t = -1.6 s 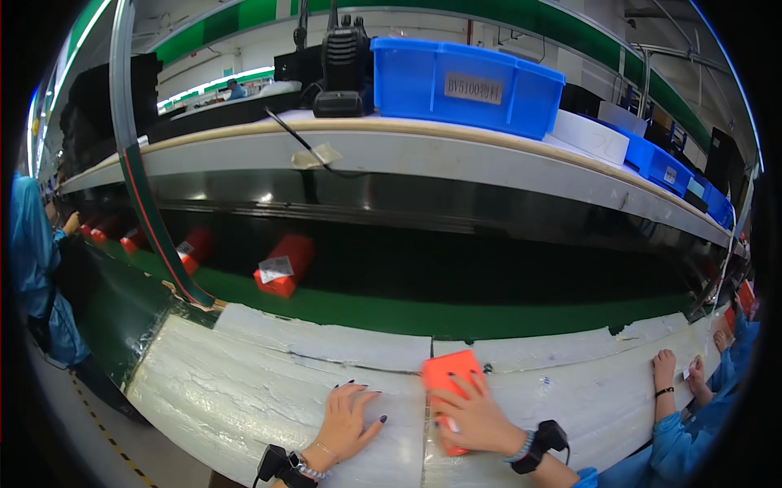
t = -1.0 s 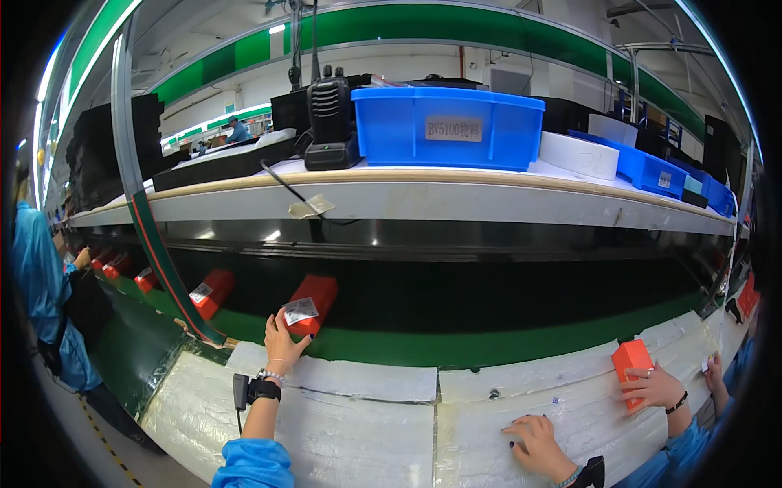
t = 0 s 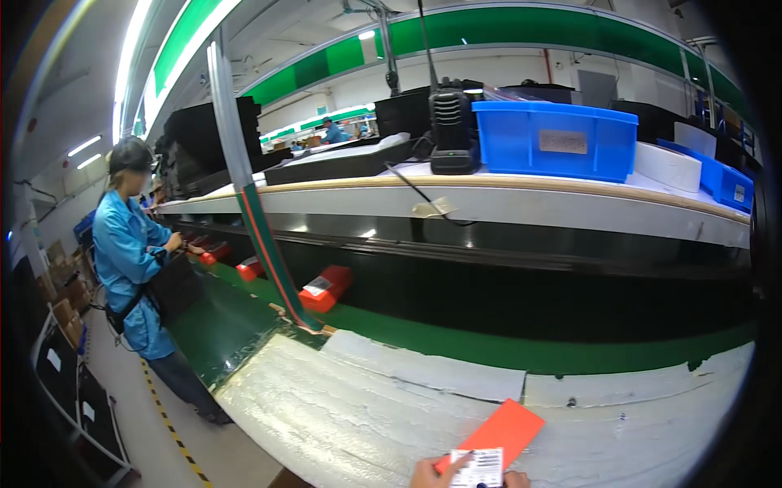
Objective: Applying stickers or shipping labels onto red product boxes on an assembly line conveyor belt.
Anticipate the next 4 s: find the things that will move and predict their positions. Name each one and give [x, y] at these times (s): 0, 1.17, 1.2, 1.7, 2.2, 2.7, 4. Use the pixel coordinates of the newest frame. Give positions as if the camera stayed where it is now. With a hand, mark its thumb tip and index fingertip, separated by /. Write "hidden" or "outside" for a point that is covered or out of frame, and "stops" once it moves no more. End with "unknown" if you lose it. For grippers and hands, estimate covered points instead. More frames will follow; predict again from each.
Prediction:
red product box: [495, 442] [526, 447] stops
white barcode label: [477, 468] hidden hidden hidden hidden [503, 485] [533, 465]
left hand: outside/[466, 452] outside outside outside outside [428, 478]/[442, 479] outside
right hand: outside/[495, 480] outside outside outside outside outside [529, 465]/[523, 443]

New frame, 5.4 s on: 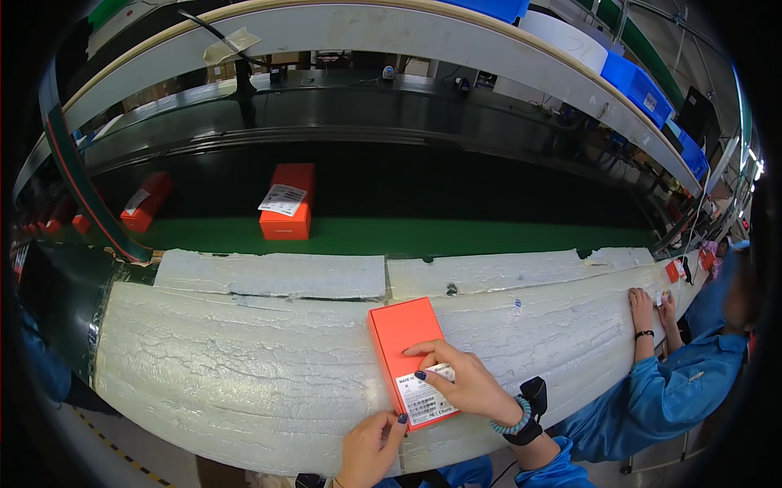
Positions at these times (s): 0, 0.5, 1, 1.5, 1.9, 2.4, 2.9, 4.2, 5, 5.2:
red product box: [413, 361] [413, 361] [449, 358] [686, 297] [686, 297] [686, 297] [686, 297] [686, 297] hidden hidden
red product box: [287, 201] [287, 201] [287, 201] [346, 195] [391, 292] [421, 346] [421, 346] [421, 346] [489, 329] [586, 299]
red product box: [145, 203] [145, 203] [145, 203] [145, 203] [145, 203] [145, 203] [145, 203] [145, 203] [145, 203] [267, 181]
white barcode label: [426, 395] [425, 393] [547, 354] [612, 320] hidden hidden hidden hidden hidden hidden
white barcode label: [282, 199] [282, 199] [282, 199] [282, 199] [282, 199] [441, 410] [438, 461] [434, 379] [575, 329] [590, 321]
left hand: [401, 422]/[399, 427] [407, 417]/[400, 425] [327, 325]/[311, 309] [360, 231]/[320, 204] [384, 351]/[341, 303] [418, 431]/[403, 397] [421, 439]/[410, 431] [406, 409]/[398, 403] [271, 241]/[238, 210] [276, 226]/[241, 201]
right hand: [429, 376]/[411, 352] [425, 377]/[408, 354] [414, 393]/[408, 374] [487, 358]/[481, 347] [452, 379]/[438, 370] [438, 401]/[433, 373] [410, 429]/[389, 417] [433, 363]/[409, 338] [464, 365]/[461, 349] [533, 337]/[532, 324]

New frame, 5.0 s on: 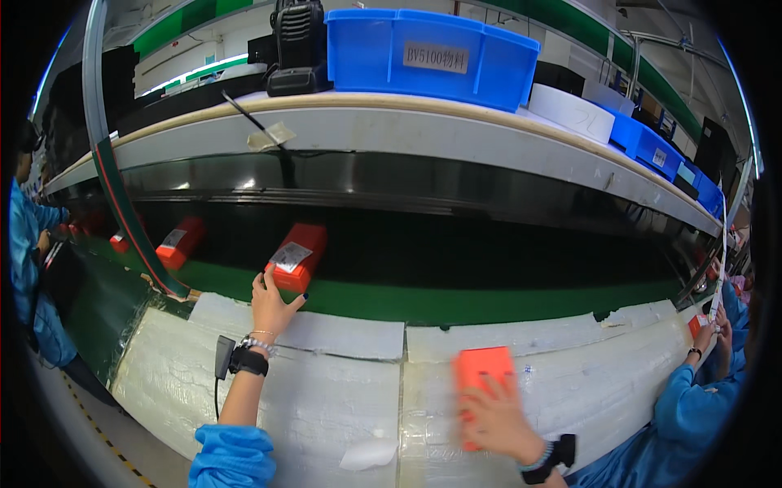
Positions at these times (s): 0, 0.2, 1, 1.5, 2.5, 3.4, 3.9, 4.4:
red product box: [486, 393] [587, 365] [651, 370] [651, 370] [651, 370] [651, 370] hidden hidden
red product box: [297, 256] [301, 250] [429, 393] [429, 393] [429, 393] [429, 393] [529, 381] [654, 369]
red product box: [180, 243] [180, 243] [180, 243] [180, 243] [180, 243] [180, 243] [180, 243] [304, 278]
white barcode label: [577, 394] [598, 383] hidden hidden hidden hidden hidden hidden
white barcode label: [290, 256] [290, 256] [429, 405] [432, 461] [440, 418] [421, 418] [572, 396] [638, 370]
left hand: [301, 299]/[273, 267] [307, 285]/[275, 258] [421, 457]/[404, 419] [415, 459]/[410, 452] [369, 459]/[372, 447] [390, 458]/[407, 437] [263, 295]/[236, 264] [297, 314]/[269, 281]
right hand: [470, 424]/[468, 410] [541, 400]/[541, 387] [444, 420]/[452, 410] [447, 438]/[437, 423] [450, 411]/[436, 379] [433, 411]/[421, 388] [508, 414]/[506, 404] [497, 419]/[488, 410]

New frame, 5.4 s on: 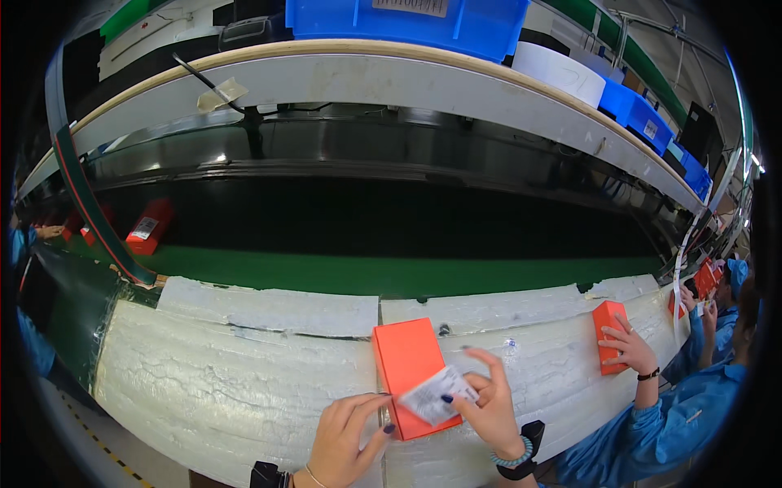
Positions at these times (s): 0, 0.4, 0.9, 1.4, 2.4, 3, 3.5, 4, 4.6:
red product box: [415, 376] [415, 376] [415, 376] [415, 376] [407, 377] [641, 330] stops
red product box: [149, 227] [149, 227] [149, 227] [149, 227] [149, 227] [207, 225] [312, 335] [406, 382] [406, 382]
white barcode label: [437, 395] [384, 464] [466, 409] [415, 406] [621, 341] [621, 341] [621, 341] hidden hidden
white barcode label: [143, 228] [143, 228] [143, 228] [143, 228] [143, 228] [143, 228] [143, 228] [430, 408] [393, 471]
left hand: [389, 435]/[387, 403] [400, 464]/[405, 447] [343, 442]/[344, 435] [348, 464]/[357, 444] [337, 413]/[351, 388] [215, 256]/[188, 232] [313, 397]/[287, 347] [397, 459]/[384, 417] [399, 472]/[392, 450]
right hand: [450, 398]/[466, 352] [407, 444]/[381, 429] [479, 404]/[475, 377] [430, 390]/[413, 362] [409, 400]/[397, 380] [526, 373]/[520, 366] [421, 421]/[412, 406] [440, 422]/[449, 399] [401, 456]/[377, 443]

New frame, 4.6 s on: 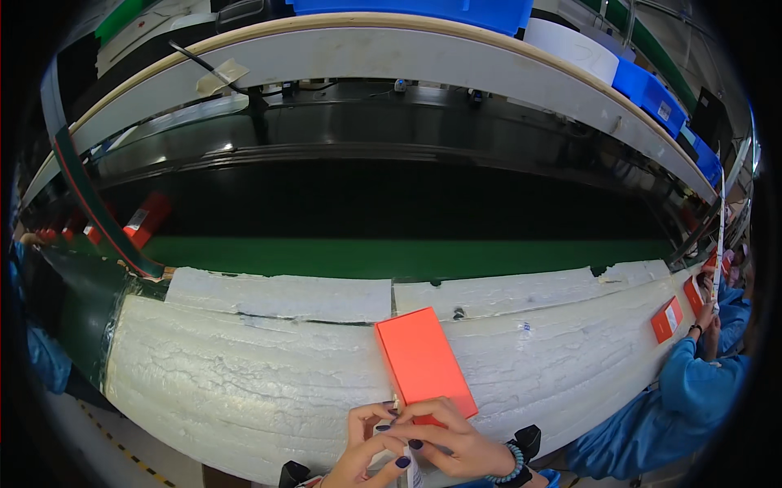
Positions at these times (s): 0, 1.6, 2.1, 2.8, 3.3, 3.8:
red product box: [424, 366] [424, 366] [424, 366] [424, 366] [416, 367] [568, 335]
white barcode label: [408, 464] hidden [431, 401] [434, 401] [539, 370] [589, 348]
left hand: [413, 462]/[406, 440] [404, 452]/[414, 430] [397, 447]/[408, 424] [407, 456]/[424, 436] [410, 442]/[397, 408] [352, 453]/[347, 440]
right hand: [415, 446]/[391, 433] [452, 431]/[429, 423] [441, 384]/[426, 364] [440, 385]/[424, 366] [409, 397]/[403, 375] [536, 348]/[536, 338]

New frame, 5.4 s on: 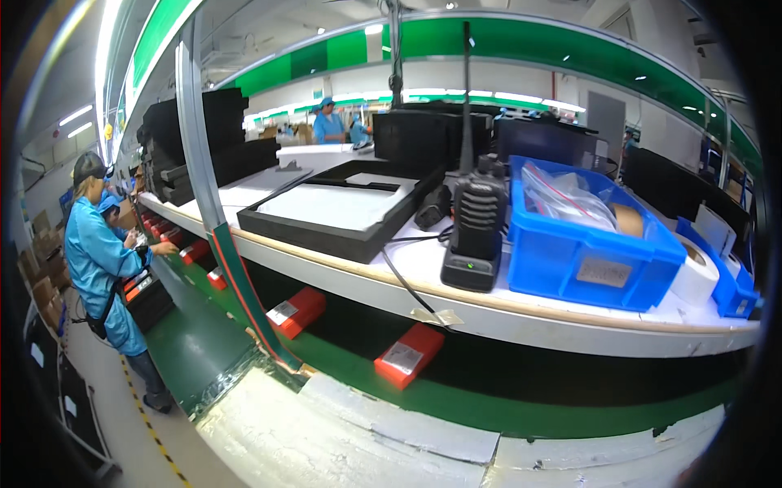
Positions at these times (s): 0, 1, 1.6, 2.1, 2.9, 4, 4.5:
red product box: [409, 354] [409, 354] [409, 354] [409, 354] [409, 354] [409, 354] [528, 378]
left hand: [356, 438]/[344, 428] outside outside outside unknown
right hand: [660, 475]/[664, 458] outside unknown

